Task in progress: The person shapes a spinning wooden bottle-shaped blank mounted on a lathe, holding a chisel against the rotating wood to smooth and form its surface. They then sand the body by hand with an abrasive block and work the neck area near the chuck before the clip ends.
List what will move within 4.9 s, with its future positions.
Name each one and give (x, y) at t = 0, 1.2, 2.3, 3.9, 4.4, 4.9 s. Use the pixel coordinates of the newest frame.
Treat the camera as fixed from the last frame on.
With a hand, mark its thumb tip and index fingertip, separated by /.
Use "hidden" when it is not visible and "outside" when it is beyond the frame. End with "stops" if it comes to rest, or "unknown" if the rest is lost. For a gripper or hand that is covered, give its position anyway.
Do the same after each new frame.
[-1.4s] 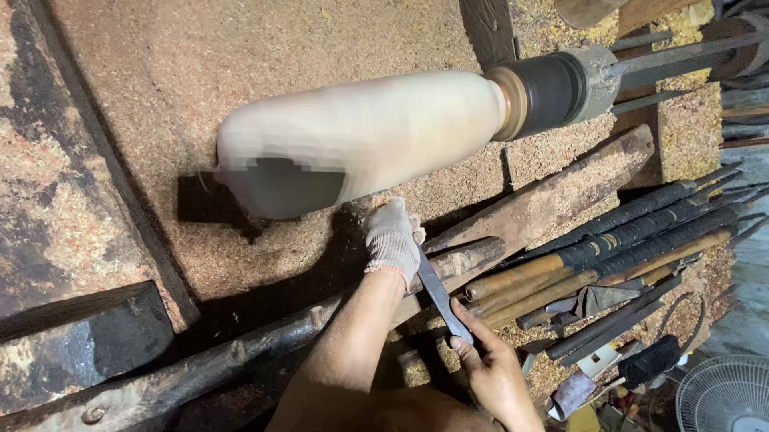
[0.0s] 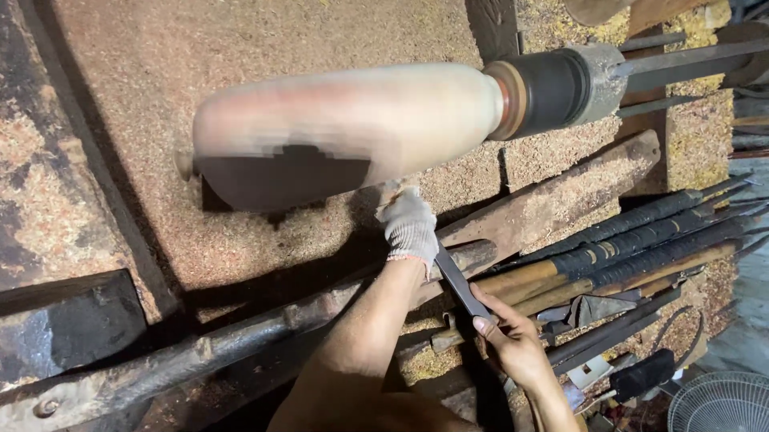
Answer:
left hand: (421, 206)/(415, 213) (456, 188)/(452, 195) (442, 184)/(446, 195) (426, 149)/(419, 69) (321, 177)/(299, 78) (222, 200)/(179, 148)
right hand: (476, 321)/(476, 289) (466, 329)/(477, 306) (476, 325)/(483, 296) unknown

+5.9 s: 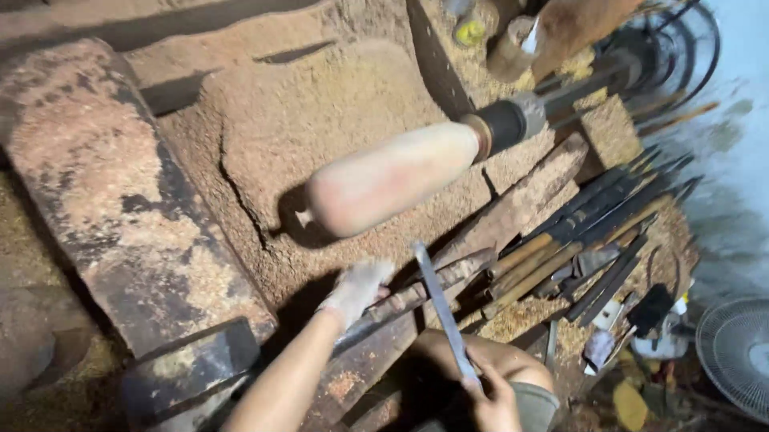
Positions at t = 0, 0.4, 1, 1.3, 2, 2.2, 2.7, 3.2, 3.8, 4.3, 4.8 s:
flat steel chisel: (446, 317) (429, 290) (431, 289) (430, 290) (426, 299) (421, 295) (404, 299) (403, 307) (400, 313) (410, 316) hidden
left hand: (392, 269)/(387, 270) (413, 234)/(416, 245) (403, 238)/(406, 246) (397, 241)/(401, 248) (383, 254)/(396, 260) (375, 259)/(388, 266) (388, 246)/(395, 257) (379, 251)/(391, 263) (367, 260)/(383, 274) (320, 280)/(317, 272) (161, 424)/(144, 406)
right hand: (467, 380)/(473, 357) (442, 340)/(447, 316) (449, 337)/(450, 312) (452, 336)/(451, 311) (455, 339)/(446, 316) (449, 332)/(441, 314) (427, 362)/(429, 331) (426, 360)/(429, 334) (425, 362)/(422, 336) (465, 375)/(450, 350) (555, 289)/(544, 276)

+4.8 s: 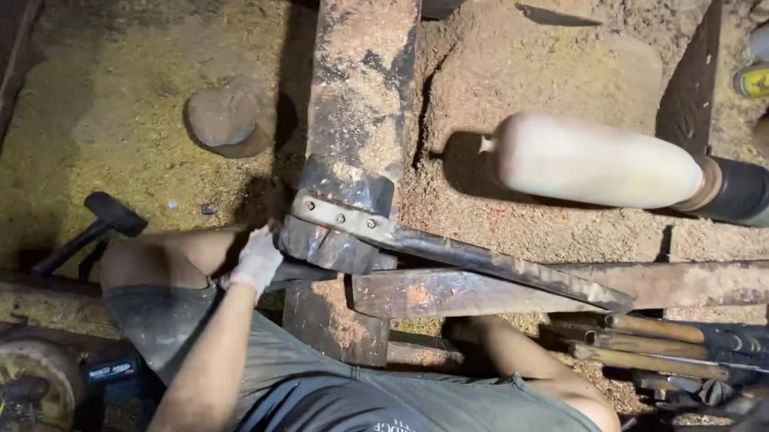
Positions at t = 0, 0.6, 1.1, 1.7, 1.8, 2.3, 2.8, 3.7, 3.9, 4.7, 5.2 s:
dark sandpaper sheet: (288, 274) (304, 324) (553, 237) (513, 245) (517, 240) (443, 247) (433, 265) (552, 158) (558, 164) (581, 171) (531, 155)
left hand: (270, 243)/(267, 224) (285, 298)/(295, 277) (561, 205)/(560, 196) (558, 205)/(565, 148) (559, 209)/(583, 158) (536, 188)/(533, 137) (556, 186)/(538, 134) (533, 127)/(524, 127) (551, 126)/(540, 127) (574, 143)/(566, 141) (522, 119)/(515, 120)
right hand: (667, 407)/(658, 388) outside (571, 273)/(555, 282) (536, 216)/(541, 215) (553, 223)/(556, 214) (476, 264)/(471, 253) (450, 275)/(444, 258) (537, 160)/(546, 126) (552, 159)/(574, 131) (577, 166)/(598, 139) (525, 150)/(539, 118)

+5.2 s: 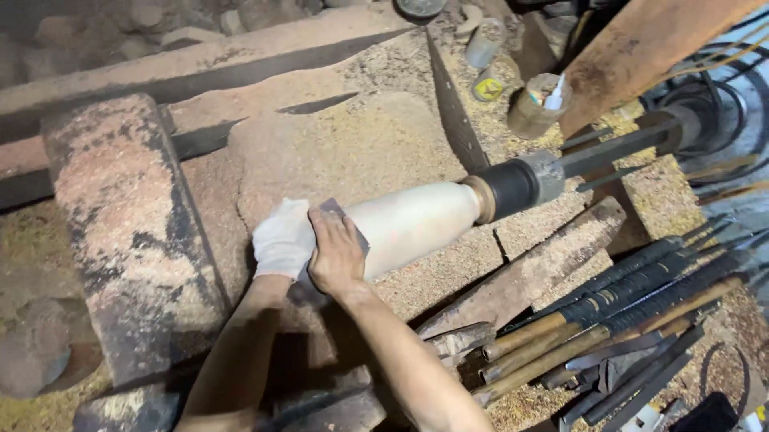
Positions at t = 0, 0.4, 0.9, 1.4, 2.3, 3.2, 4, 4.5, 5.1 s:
dark sandpaper sheet: (336, 238) (405, 225) (439, 233) (412, 229) (446, 220) (382, 234) (351, 240) (387, 233) (438, 240)
left hand: (312, 210)/(310, 210) (388, 188)/(382, 180) (440, 200)/(436, 200) (406, 202)/(399, 203) (429, 232)/(445, 172) (356, 271)/(346, 197) (327, 281)/(304, 206) (363, 275)/(349, 190) (430, 238)/(432, 172)
right hand: (323, 243)/(317, 211) (402, 209)/(399, 190) (455, 198)/(450, 186) (413, 205)/(413, 189) (423, 191)/(425, 182) (343, 229)/(345, 207) (306, 240)/(308, 221) (345, 221)/(346, 213) (434, 200)/(431, 194)

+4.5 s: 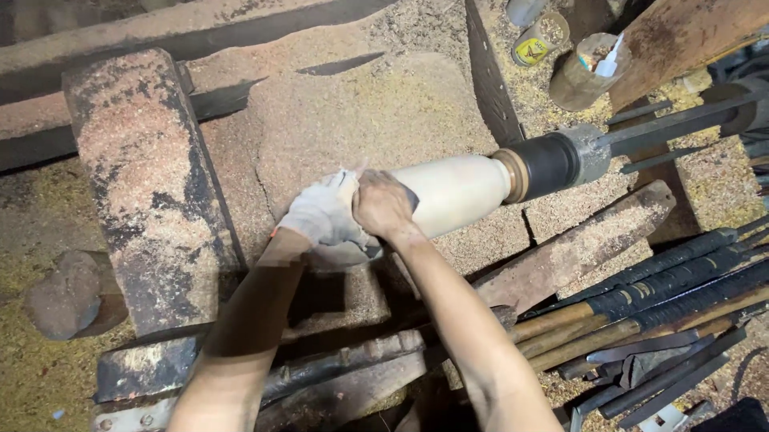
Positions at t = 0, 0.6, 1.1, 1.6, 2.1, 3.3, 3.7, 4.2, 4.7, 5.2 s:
dark sandpaper sheet: (399, 204) (453, 214) (471, 217) (393, 218) (418, 209) (419, 217) (371, 229) (394, 226) (457, 213) (464, 259)
left hand: (371, 247)/(360, 156) (444, 211)/(451, 140) (465, 205)/(466, 173) (399, 228)/(379, 143) (412, 215)/(394, 162) (405, 213)/(391, 180) (357, 234)/(329, 182) (382, 216)/(358, 177) (462, 203)/(450, 159) (452, 237)/(444, 214)
right hand: (356, 190)/(358, 182) (451, 170)/(449, 164) (465, 161)/(460, 169) (377, 175)/(375, 169) (386, 161)/(389, 156) (395, 163)/(397, 142) (340, 180)/(339, 152) (353, 170)/(353, 146) (453, 140)/(459, 117) (489, 252)/(483, 230)

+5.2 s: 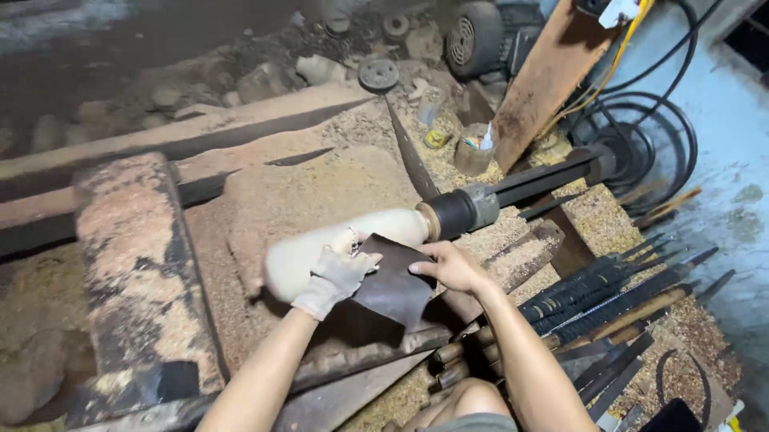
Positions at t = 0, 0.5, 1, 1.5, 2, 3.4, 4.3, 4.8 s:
dark sandpaper sheet: (393, 280) (260, 428) outside outside (273, 338) (282, 304) (275, 311) (268, 309)
left hand: (378, 259)/(372, 244) (201, 431)/(204, 415) outside outside (266, 342)/(281, 354) (261, 294)/(282, 304) (261, 298)/(265, 300) (254, 294)/(259, 293)
right hand: (412, 273)/(408, 260) (312, 427)/(300, 379) outside/(266, 422) outside/(277, 419) (290, 369)/(300, 344) (315, 357)/(328, 356) (310, 353)/(323, 345) (307, 353)/(318, 348)

